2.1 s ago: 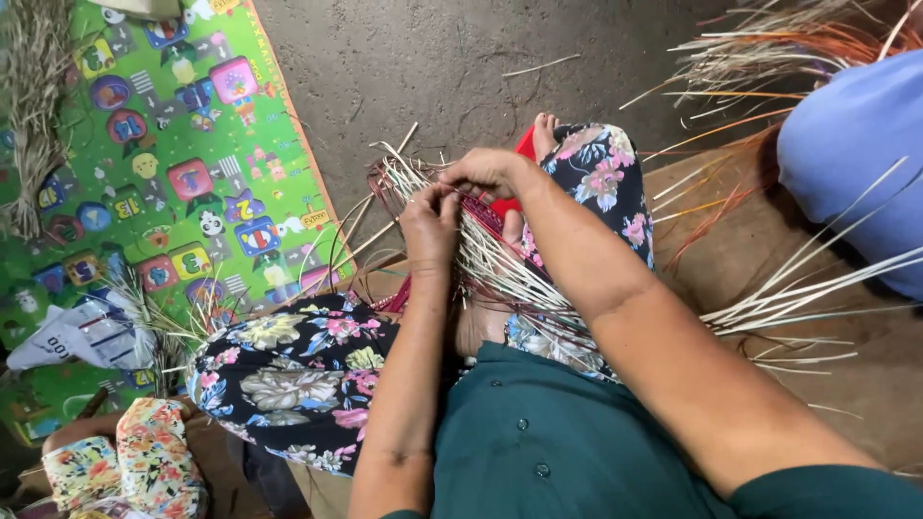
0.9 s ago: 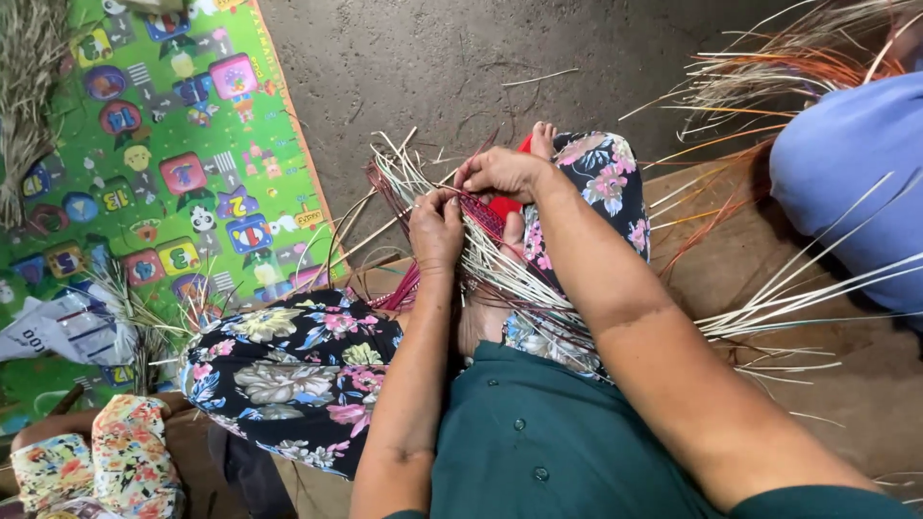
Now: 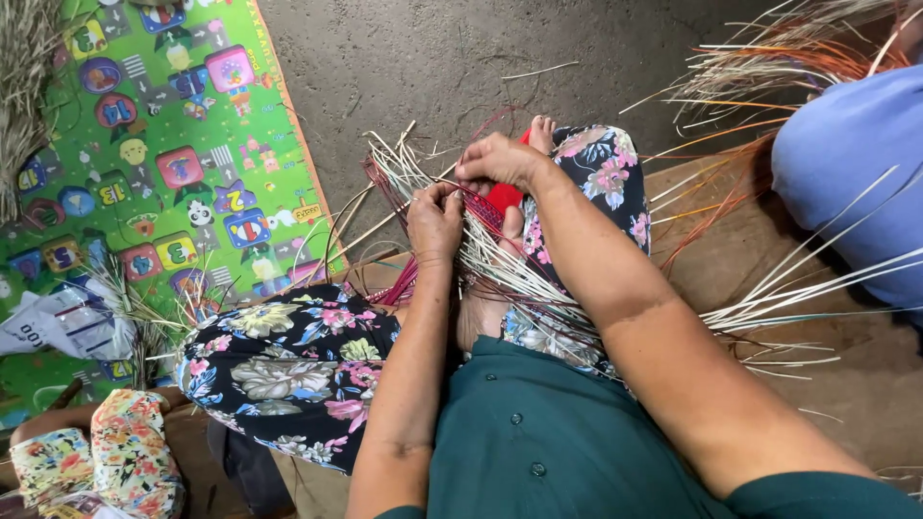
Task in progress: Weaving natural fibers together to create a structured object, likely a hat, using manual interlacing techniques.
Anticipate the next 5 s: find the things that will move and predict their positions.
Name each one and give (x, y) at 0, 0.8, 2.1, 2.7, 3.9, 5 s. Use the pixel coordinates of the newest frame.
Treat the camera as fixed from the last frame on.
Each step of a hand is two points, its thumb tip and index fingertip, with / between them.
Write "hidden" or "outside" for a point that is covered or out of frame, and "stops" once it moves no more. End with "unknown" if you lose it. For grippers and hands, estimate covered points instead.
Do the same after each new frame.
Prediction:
maroon and cream woven fiber piece: (470, 235) (467, 229) (463, 227) (462, 233) (467, 235) (447, 237)
left hand: (456, 196)/(453, 194) (443, 183)/(441, 192) (432, 188)/(420, 188) (458, 187)/(445, 177) (445, 191)/(439, 196) (405, 253)/(405, 257)
right hand: (460, 173)/(458, 171) (446, 180)/(457, 187) (445, 168)/(446, 169) (411, 164)/(409, 169) (451, 180)/(461, 182) (437, 176)/(448, 165)

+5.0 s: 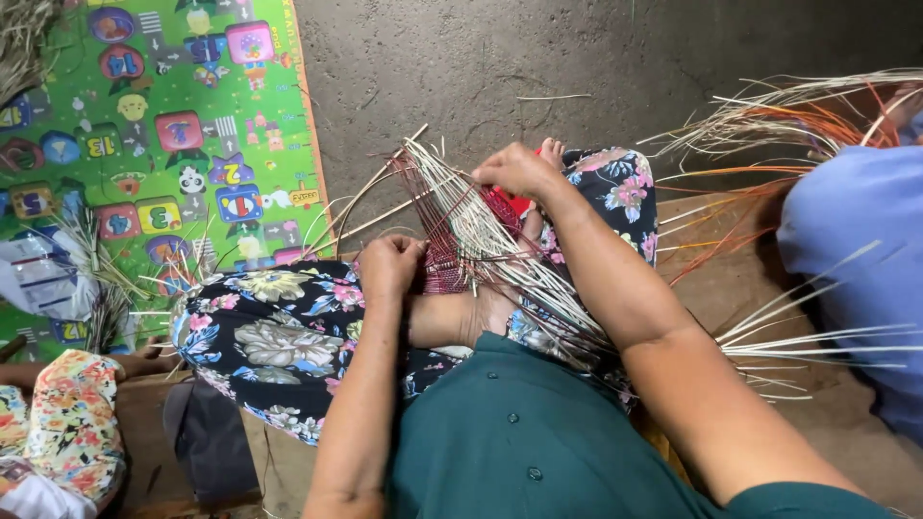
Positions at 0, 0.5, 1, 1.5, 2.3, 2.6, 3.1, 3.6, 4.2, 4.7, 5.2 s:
left hand: (420, 248)/(418, 252) (419, 250)/(423, 248) (418, 249)/(423, 248) (419, 251)/(424, 250) (256, 283)/(253, 275) (236, 284)/(229, 278) (215, 466)/(201, 442) (252, 507)/(241, 503) (224, 346)/(195, 326) (444, 250)/(440, 242) (439, 247)/(436, 244)
right hand: (468, 177)/(477, 170) (474, 183)/(471, 180) (467, 173)/(474, 183) (476, 180)/(481, 194) (486, 186)/(486, 183) (482, 191)/(481, 188) (500, 192)/(498, 189) (499, 194)/(500, 189) (520, 203)/(512, 188) (522, 295)/(457, 268) (503, 205)/(464, 189)

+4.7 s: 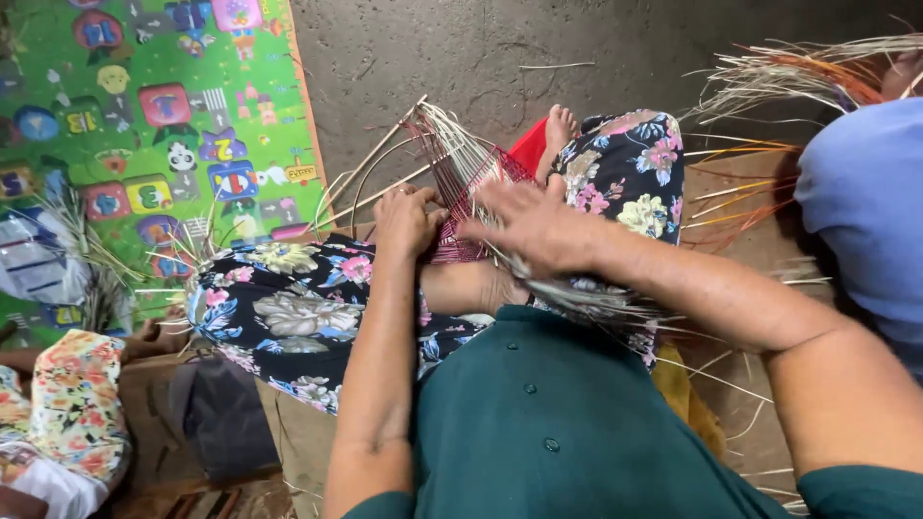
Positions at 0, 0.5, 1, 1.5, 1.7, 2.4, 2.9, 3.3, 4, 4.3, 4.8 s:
right hand: (530, 254)/(465, 225) (518, 151)/(477, 134) (501, 159)/(499, 154) (487, 189)/(482, 181) (481, 190)/(480, 181) (498, 229)/(498, 226) (578, 295)/(560, 305) (744, 326)/(735, 343) (521, 170)/(508, 147) (492, 163)/(482, 148) (482, 178)/(477, 171)

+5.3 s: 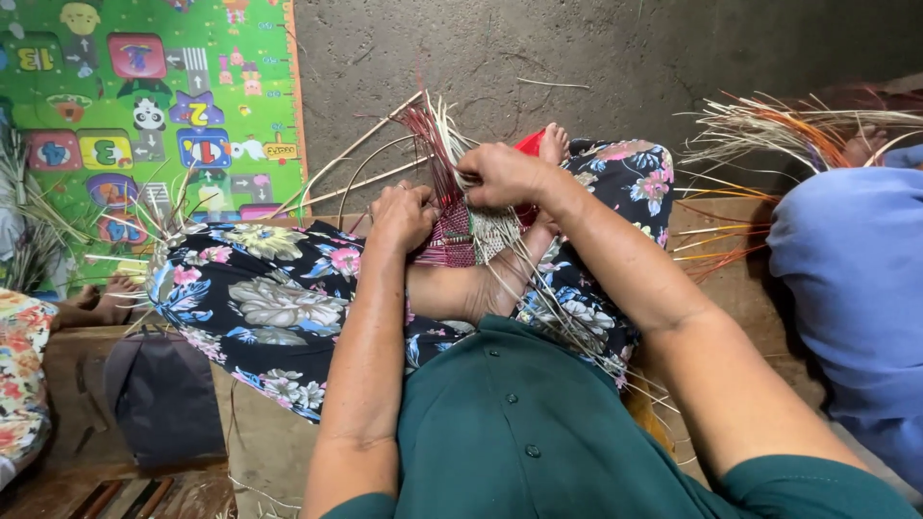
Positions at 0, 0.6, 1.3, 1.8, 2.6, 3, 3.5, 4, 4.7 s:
right hand: (475, 194)/(466, 186) (464, 185)/(466, 179) (451, 199)/(447, 195) (442, 199)/(447, 194) (443, 207)/(452, 199) (447, 218)/(451, 209) (446, 210)/(453, 204) (441, 191)/(450, 188) (445, 187)/(448, 185)

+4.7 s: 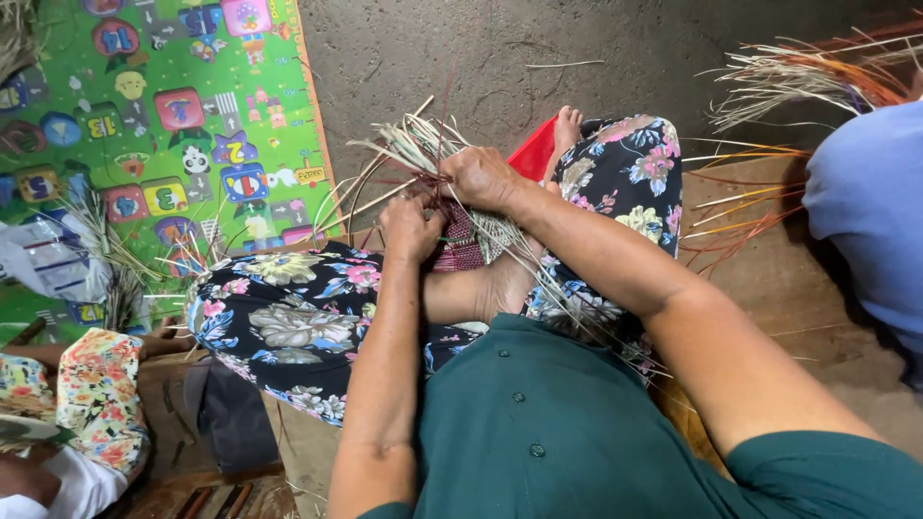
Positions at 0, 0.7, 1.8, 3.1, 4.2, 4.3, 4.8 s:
right hand: (442, 190)/(446, 187) (447, 191)/(457, 189) (459, 187)/(456, 187) (465, 194)/(467, 189) (469, 195)/(466, 192) (470, 200)/(469, 196) (465, 181)/(470, 181)

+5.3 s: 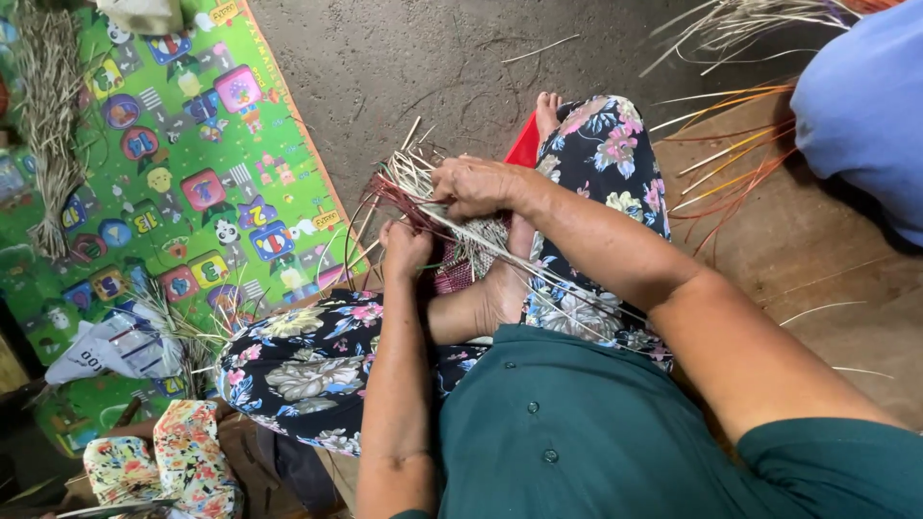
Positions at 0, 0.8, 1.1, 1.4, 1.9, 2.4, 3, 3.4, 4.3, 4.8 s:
right hand: (450, 212)/(443, 213) (449, 208)/(447, 205) (439, 190)/(443, 188) (448, 207)/(448, 200) (434, 186)/(436, 188) (453, 199)/(442, 190) (444, 200)/(443, 191) (443, 199)/(450, 192) (448, 207)/(447, 197) (447, 207)/(449, 199)

